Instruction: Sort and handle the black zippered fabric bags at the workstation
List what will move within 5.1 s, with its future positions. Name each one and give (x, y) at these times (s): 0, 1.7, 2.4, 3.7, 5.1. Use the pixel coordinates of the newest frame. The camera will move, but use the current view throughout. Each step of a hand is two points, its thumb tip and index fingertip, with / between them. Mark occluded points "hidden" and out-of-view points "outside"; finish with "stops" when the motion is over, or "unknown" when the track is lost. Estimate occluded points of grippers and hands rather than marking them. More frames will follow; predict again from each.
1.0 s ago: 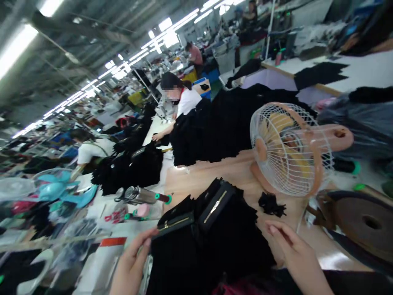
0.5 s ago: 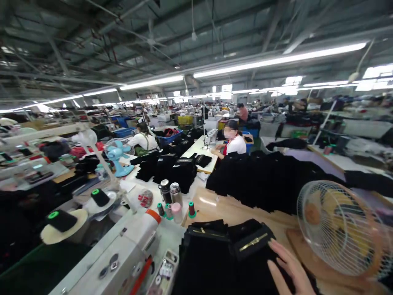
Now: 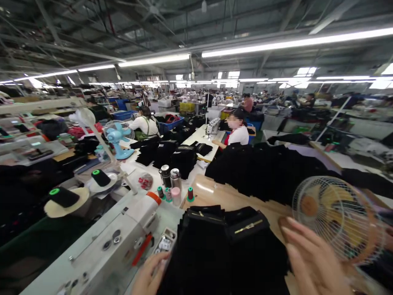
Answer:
stack of black zippered fabric bag pieces: (200, 252) (205, 236) (197, 239) (199, 235) (198, 234)
left hand: (164, 263)/(169, 255) (190, 232)/(188, 226) (184, 228)/(185, 233) (189, 236)/(190, 227) (190, 237)/(190, 226)
right hand: (287, 255)/(284, 234) (214, 246)/(209, 225) (195, 213)/(190, 216) (198, 217)/(187, 219) (199, 217)/(188, 224)

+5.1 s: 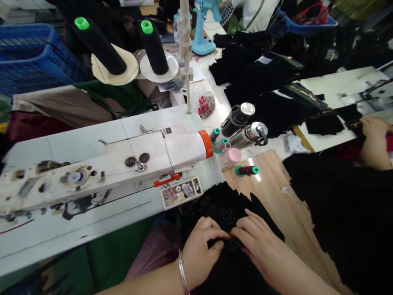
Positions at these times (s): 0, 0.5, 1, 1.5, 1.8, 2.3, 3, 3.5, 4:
stack of black zippered fabric bag pieces: (228, 242) (229, 238) (227, 233) (226, 232) (226, 230) (225, 231) (225, 229) (225, 227) (222, 225)
left hand: (218, 245)/(228, 237) (214, 244)/(229, 239) (216, 245)/(230, 239) (211, 241)/(221, 234) (210, 238)/(219, 230) (209, 240)/(219, 232) (210, 254)/(224, 241) (207, 252)/(222, 239) (214, 260)/(222, 242)
right hand: (251, 243)/(228, 231) (254, 245)/(235, 243) (253, 240)/(232, 229) (247, 237)/(230, 224) (248, 237)/(230, 227) (247, 239)/(225, 219) (240, 255)/(222, 218) (237, 265)/(224, 225) (223, 242)/(221, 212)

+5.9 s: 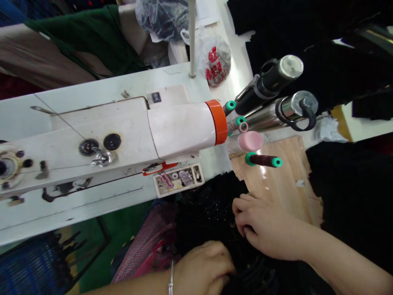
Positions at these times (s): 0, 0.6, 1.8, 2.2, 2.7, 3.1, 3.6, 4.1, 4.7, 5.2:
left hand: (223, 283)/(237, 279) (218, 279)/(231, 274) (208, 271)/(220, 242) (203, 263)/(229, 245) (205, 265)/(227, 256) (206, 269)/(222, 250) (203, 270)/(216, 233) (203, 267)/(223, 243) (210, 271)/(223, 247) (209, 270)/(225, 246)
right hand: (249, 227)/(243, 237) (252, 227)/(244, 237) (250, 227)/(242, 234) (246, 219)/(229, 219) (246, 225)/(237, 236) (240, 219)/(229, 230) (243, 224)/(237, 234) (232, 221)/(222, 230) (231, 219)/(215, 219) (236, 221)/(225, 227)

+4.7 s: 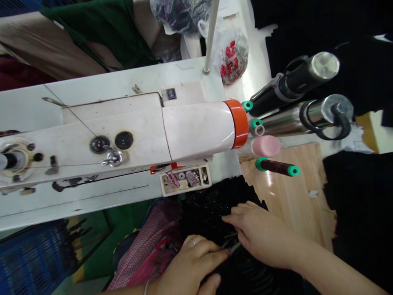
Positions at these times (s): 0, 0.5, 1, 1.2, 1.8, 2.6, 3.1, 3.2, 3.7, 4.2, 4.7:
left hand: (216, 281)/(231, 257) (216, 280)/(233, 256) (217, 279)/(233, 256) (214, 278)/(225, 242) (213, 277)/(225, 249) (217, 277)/(228, 251) (216, 276)/(225, 250) (216, 275)/(226, 250) (214, 275)/(224, 249) (217, 277)/(222, 248) (210, 277)/(214, 231)
right hand: (240, 228)/(223, 225) (246, 230)/(233, 235) (245, 230)/(228, 227) (245, 233)/(231, 233) (245, 236)/(234, 244) (243, 228)/(235, 233) (239, 226)/(221, 218) (239, 225)/(228, 226) (238, 228)/(231, 235) (235, 225)/(218, 214) (232, 224)/(228, 230)

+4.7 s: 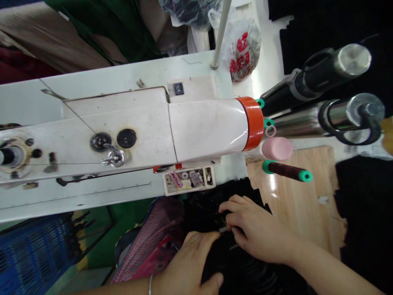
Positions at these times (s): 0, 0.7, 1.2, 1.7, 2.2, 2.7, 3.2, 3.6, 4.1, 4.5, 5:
left hand: (213, 283)/(218, 234) (214, 264)/(223, 237) (213, 262)/(217, 224) (224, 283)/(223, 231) outside/(229, 237) (233, 292)/(228, 234) (233, 294)/(227, 234) (229, 288)/(224, 231) (215, 248)/(220, 234) (215, 251)/(219, 230) (201, 224)/(202, 212)
right hand: (237, 229)/(233, 235) (235, 223)/(229, 228) (238, 221)/(227, 222) (241, 210)/(233, 216) (240, 207)/(230, 208) (236, 207)/(228, 210) (235, 212)/(229, 218) (233, 214)/(227, 220) (229, 203)/(217, 198) (229, 208)/(218, 209) (229, 211)/(223, 217)

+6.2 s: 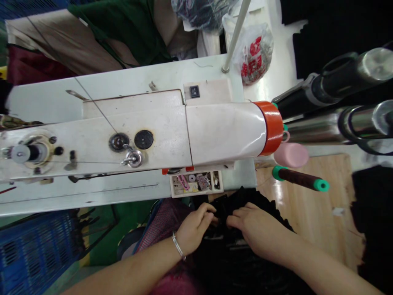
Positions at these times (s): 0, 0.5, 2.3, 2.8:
left hand: (213, 222)/(220, 222) (219, 221)/(222, 199) (131, 232)/(135, 228) unknown
right hand: (245, 230)/(230, 231) (248, 238)/(235, 236) unknown

